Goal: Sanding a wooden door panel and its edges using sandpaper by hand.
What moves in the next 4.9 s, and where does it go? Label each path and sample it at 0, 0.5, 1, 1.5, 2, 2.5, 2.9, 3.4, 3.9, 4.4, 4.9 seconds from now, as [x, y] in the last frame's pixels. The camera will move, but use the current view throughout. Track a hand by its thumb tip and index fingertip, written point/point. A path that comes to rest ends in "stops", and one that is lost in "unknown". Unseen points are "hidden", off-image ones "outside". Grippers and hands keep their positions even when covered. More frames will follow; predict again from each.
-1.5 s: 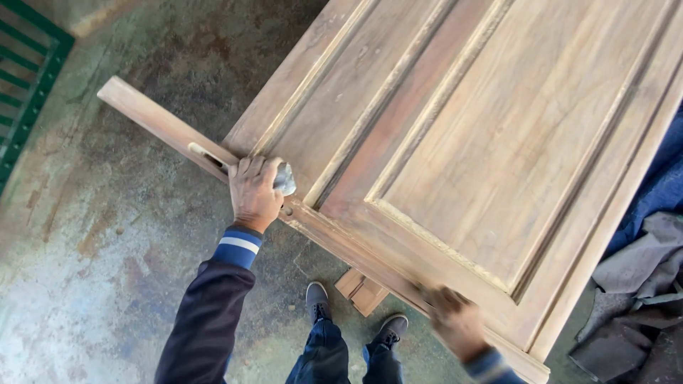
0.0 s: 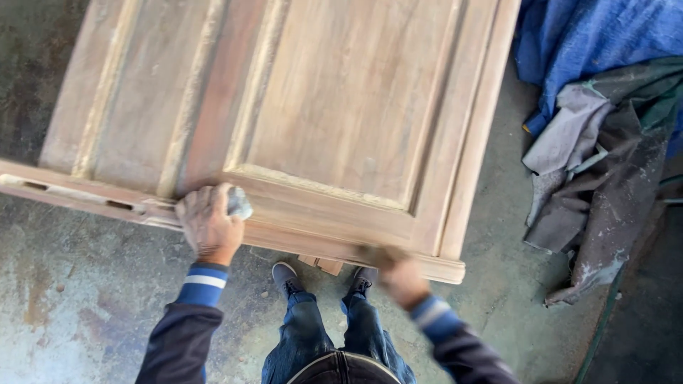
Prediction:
folded gray sandpaper wad: [238, 204] [249, 219] [239, 210] [238, 208] [244, 213] [240, 209] [249, 210] [147, 173] [128, 164] [127, 170] [131, 173]
gray-brown sandpaper piece: [371, 256] [542, 311] [365, 256] [369, 256] [507, 267] [460, 262] [357, 254] [314, 253] [162, 219] [173, 224] [301, 254]
left hand: [232, 208]/[228, 185] [240, 217]/[240, 200] [230, 215]/[230, 195] [231, 211]/[230, 195] [234, 213]/[235, 196] [235, 216]/[231, 195] [235, 216]/[228, 191] [138, 175]/[130, 156] [122, 171]/[112, 142] [116, 173]/[109, 146] [117, 177]/[119, 155]
right hand: [384, 267]/[375, 258] [538, 303]/[525, 294] [382, 255]/[376, 255] [392, 266]/[380, 255] [514, 275]/[505, 264] [466, 271]/[455, 260] [374, 262]/[358, 247] [327, 256]/[315, 245] [178, 226]/[167, 217] [195, 240]/[178, 220] [312, 264]/[304, 252]

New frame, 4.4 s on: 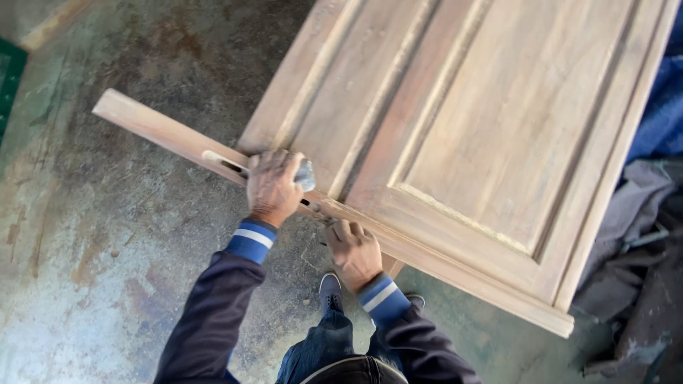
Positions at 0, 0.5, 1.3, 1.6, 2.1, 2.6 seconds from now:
folded gray sandpaper wad: [304, 176] [301, 178] [456, 279] [457, 282] [449, 288] [460, 283]
gray-brown sandpaper piece: [328, 230] [422, 278] [522, 334] [538, 362] [534, 349] [527, 334]
left hand: [293, 176]/[298, 153] [289, 179]/[298, 162] [448, 271]/[462, 263] [446, 281]/[465, 268] [437, 287]/[459, 271] [450, 278]/[467, 264]
right hand: [343, 248]/[334, 227] [432, 289]/[426, 277] [525, 349]/[518, 334] [551, 351]/[545, 348] [540, 341]/[534, 338] [529, 324]/[528, 325]

